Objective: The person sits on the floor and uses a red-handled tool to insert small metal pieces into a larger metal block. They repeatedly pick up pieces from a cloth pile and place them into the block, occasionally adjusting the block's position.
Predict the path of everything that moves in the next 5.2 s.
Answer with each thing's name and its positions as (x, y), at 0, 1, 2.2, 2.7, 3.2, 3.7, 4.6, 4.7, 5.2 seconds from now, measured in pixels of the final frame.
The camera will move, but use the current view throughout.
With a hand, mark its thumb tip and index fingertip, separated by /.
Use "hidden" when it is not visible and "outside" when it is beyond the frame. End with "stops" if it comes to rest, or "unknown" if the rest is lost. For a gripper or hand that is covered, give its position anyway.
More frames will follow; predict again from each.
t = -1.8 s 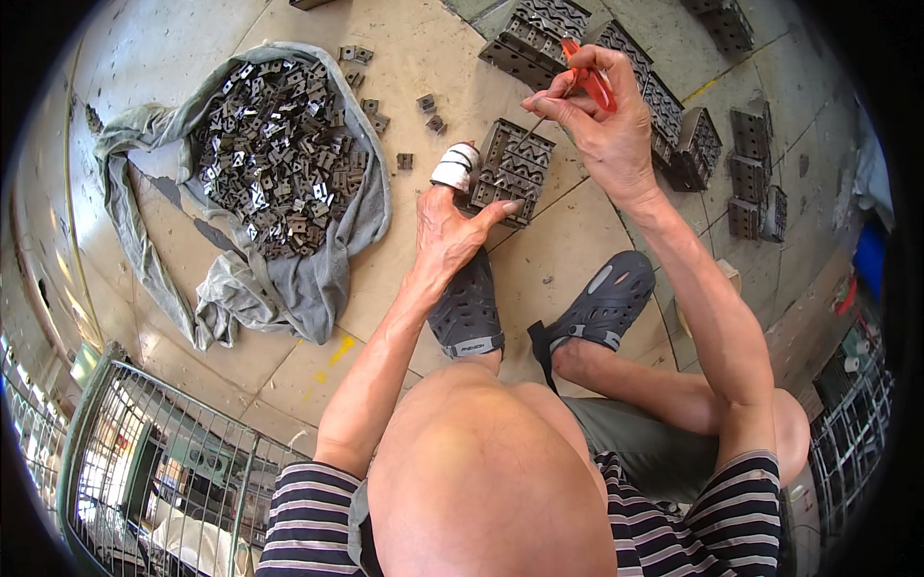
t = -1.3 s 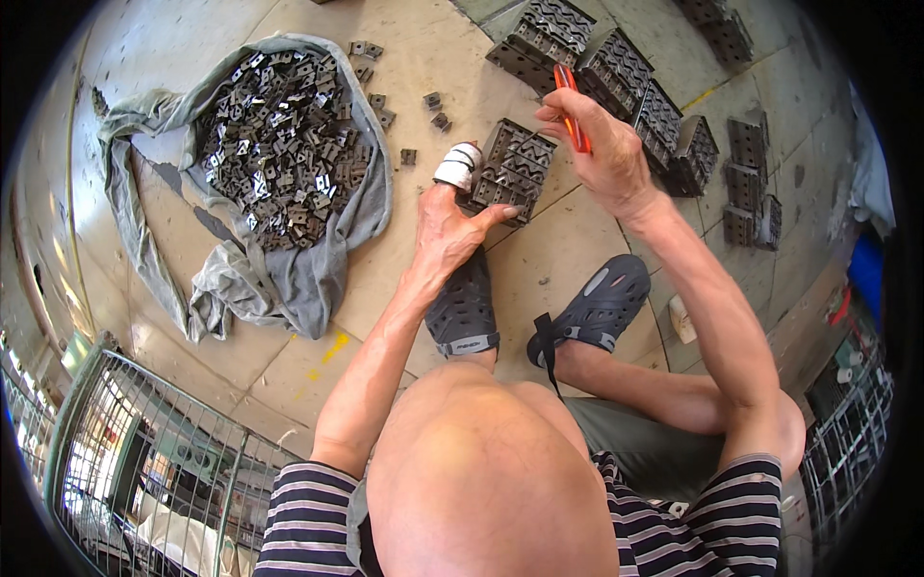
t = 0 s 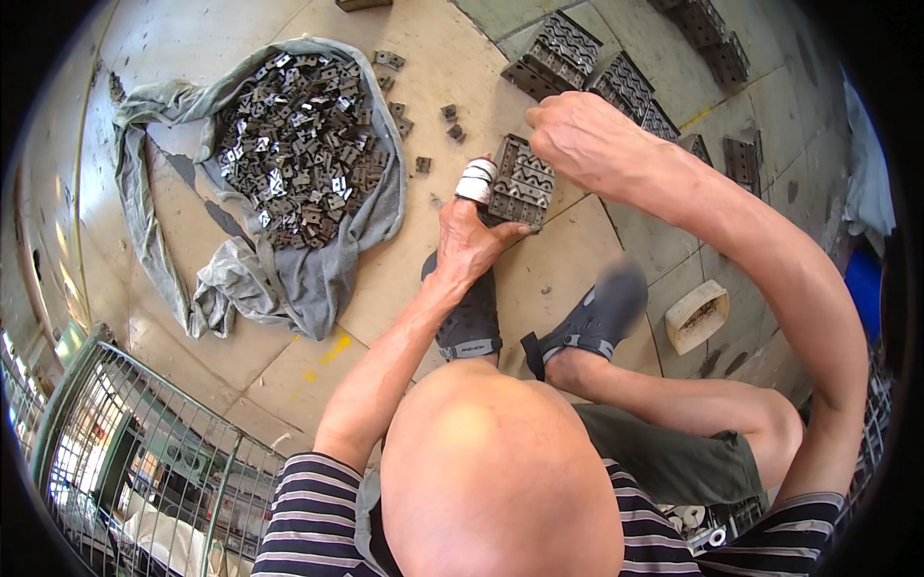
red T-handle wrench: (556, 137) (508, 152) (492, 220) (489, 235) (513, 228) (495, 227) (521, 208) (552, 204) (513, 213)
small metal plate: hidden hidden (358, 183) (429, 189) (429, 206) (429, 204) (459, 198) (462, 194) (467, 194)
left hand: (526, 229)/(489, 161) (336, 209)/(324, 199) (345, 184)/(320, 160) (418, 204)/(388, 162) (422, 215)/(393, 167) (413, 198)/(398, 182) (446, 192)/(424, 165) (449, 189)/(427, 161) (465, 207)/(437, 162)
right hand: (550, 151)/(554, 146) (466, 128)/(465, 127) (449, 180)/(445, 171) (430, 189)/(438, 191) (450, 206)/(444, 203) (444, 205)/(440, 196) (492, 157)/(501, 176) (515, 149)/(520, 155) (477, 195)/(472, 183)

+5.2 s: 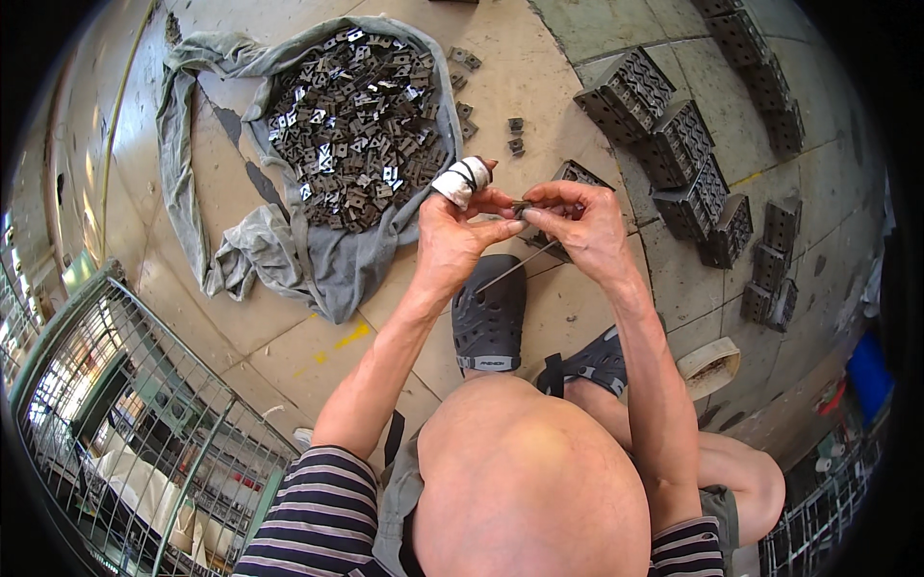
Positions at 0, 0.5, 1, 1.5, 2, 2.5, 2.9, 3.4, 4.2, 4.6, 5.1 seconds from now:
red T-handle wrench: (560, 238) (567, 221) (599, 236) (580, 243) (573, 237) (674, 166) (654, 169) (652, 168) (642, 165) (666, 157) (662, 156)
small metal plate: (518, 211) (510, 211) (517, 225) (512, 227) (516, 227) (542, 185) (557, 195) (559, 195) (556, 199) hidden hidden
left hand: (515, 223)/(495, 172) (496, 215)/(491, 183) (499, 224)/(500, 209) (498, 230)/(503, 207) (496, 227)/(509, 209) (536, 191)/(515, 154) (553, 198)/(539, 161) (553, 196)/(544, 154) (554, 205)/(540, 162) (555, 177)/(535, 147) (500, 147)/(494, 113)
right hand: (529, 213)/(526, 200) (522, 212)/(521, 208) (564, 201)/(573, 183) (518, 244)/(519, 222) (526, 223)/(536, 221) (656, 173)/(653, 153) (642, 170)/(638, 149) (640, 166)/(638, 145) (629, 163)/(633, 138) (648, 150)/(657, 129) (647, 162)/(658, 138)

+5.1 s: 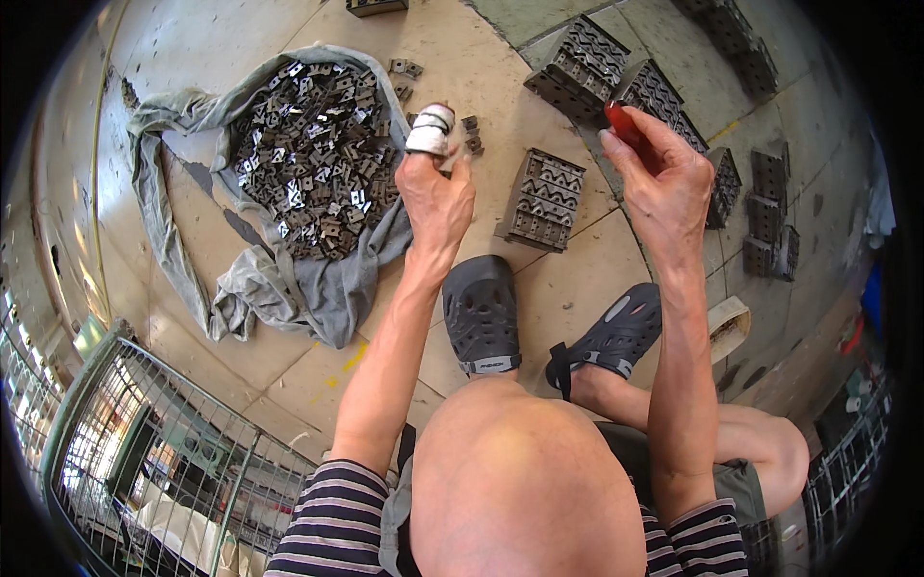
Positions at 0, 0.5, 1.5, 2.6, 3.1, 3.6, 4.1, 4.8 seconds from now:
red T-handle wrench: (624, 127) (605, 145) (577, 150) (583, 162) (586, 163) (600, 168) (588, 177) (554, 179)
left hand: (459, 149)/(447, 116) (513, 196)/(500, 158) (521, 193)/(515, 160) (510, 197)/(498, 174) (511, 200)/(502, 182) (513, 200)/(500, 180) (544, 249)/(507, 183) (550, 245)/(520, 206)
right hand: (608, 137)/(615, 108) (590, 145)/(595, 124) (558, 164)/(559, 138) (543, 177)/(543, 169) (547, 177)/(545, 169) (550, 187)/(555, 168) (603, 180)/(597, 158) (562, 202)/(569, 193)

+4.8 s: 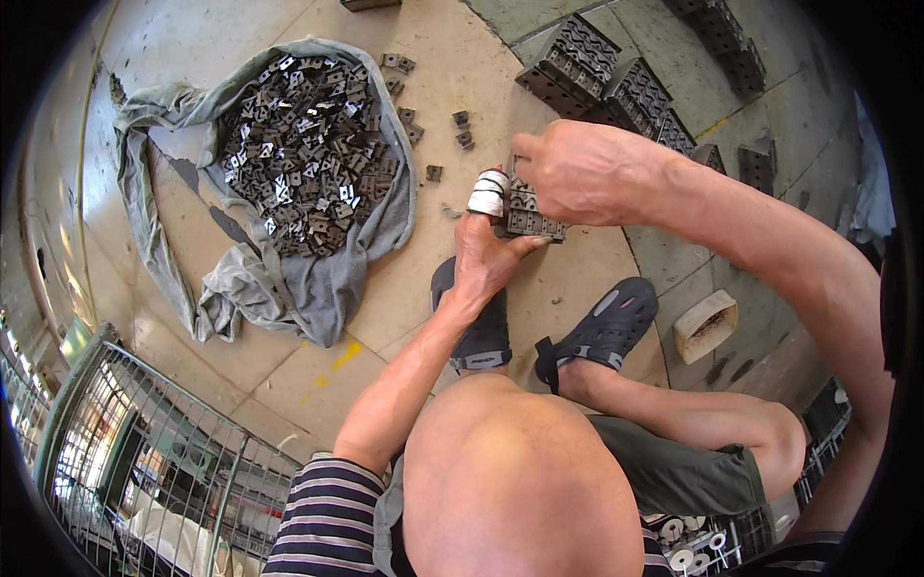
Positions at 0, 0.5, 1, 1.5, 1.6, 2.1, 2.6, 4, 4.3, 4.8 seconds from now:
red T-handle wrench: (546, 173) (544, 171) (567, 140) (559, 185) (558, 191) (553, 214) hidden (573, 169) (530, 184) (466, 210)
left hand: (539, 240)/(510, 201) (543, 238)/(508, 187) (548, 226)/(511, 188) (524, 172)/(492, 171) (519, 168)/(492, 166) (454, 208)/(437, 179) (357, 269)/(346, 232) (355, 332)/(338, 315) (361, 334)/(345, 306) (363, 341)/(346, 322)
right hand: (554, 196)/(560, 187) (543, 181)/(551, 167) (548, 129)/(561, 118) (630, 156)/(639, 160) (590, 164)/(591, 162) (526, 171)/(565, 166) (524, 171)/(563, 162) (513, 128)/(534, 131) (366, 176)/(336, 182) (336, 133)/(309, 143)

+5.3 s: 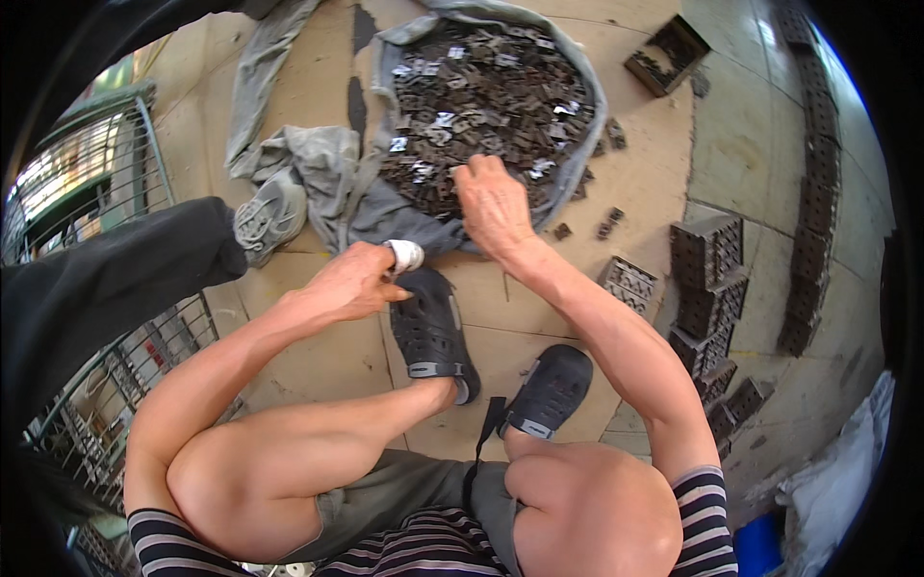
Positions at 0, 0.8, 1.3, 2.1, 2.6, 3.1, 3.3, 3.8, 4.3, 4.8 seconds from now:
red T-handle wrench: (501, 252) (518, 304) (547, 337) (632, 316) hidden hidden hidden hidden (687, 282) (684, 283)
small metal plate: (459, 172) (489, 270) (519, 290) (615, 262) hidden hidden hidden hidden hidden hidden
left hand: (397, 296)/(397, 270) (470, 273)/(473, 220) (462, 280)/(464, 246) (450, 309)/(461, 278) (449, 306)/(459, 276) (440, 308)/(452, 276) (448, 306)/(460, 275) (447, 308)/(459, 277) (450, 306)/(455, 277) (443, 303)/(455, 272)
right hand: (474, 196)/(468, 183) (504, 277)/(497, 242) (528, 293)/(528, 280) (612, 266)/(618, 258) (617, 205)/(613, 201) (609, 267)/(614, 259) (613, 265)/(617, 263) (618, 261)/(634, 269) (669, 281)/(681, 264) (670, 276)/(679, 262)

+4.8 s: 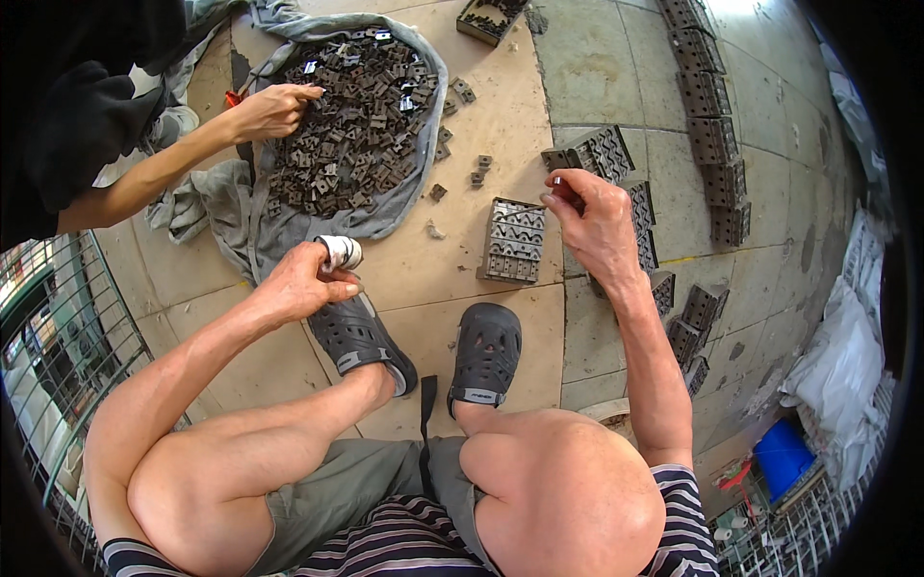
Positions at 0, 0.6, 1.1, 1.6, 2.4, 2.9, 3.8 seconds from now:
red T-handle wrench: (566, 195) (532, 178) (536, 189) (525, 185) (520, 197) (519, 192) (518, 186)
left hand: (346, 290)/(353, 261) (346, 290)/(352, 261) (353, 285)/(355, 260) (351, 290)/(353, 263) (499, 297)/(471, 255) (511, 278)/(469, 238) (517, 275)/(474, 238)
right hand: (548, 193)/(553, 178) (511, 195)/(501, 195) (500, 206)/(500, 204) (500, 209)/(509, 201) (538, 198)/(544, 183) (518, 201)/(518, 197) (514, 196)/(530, 192)

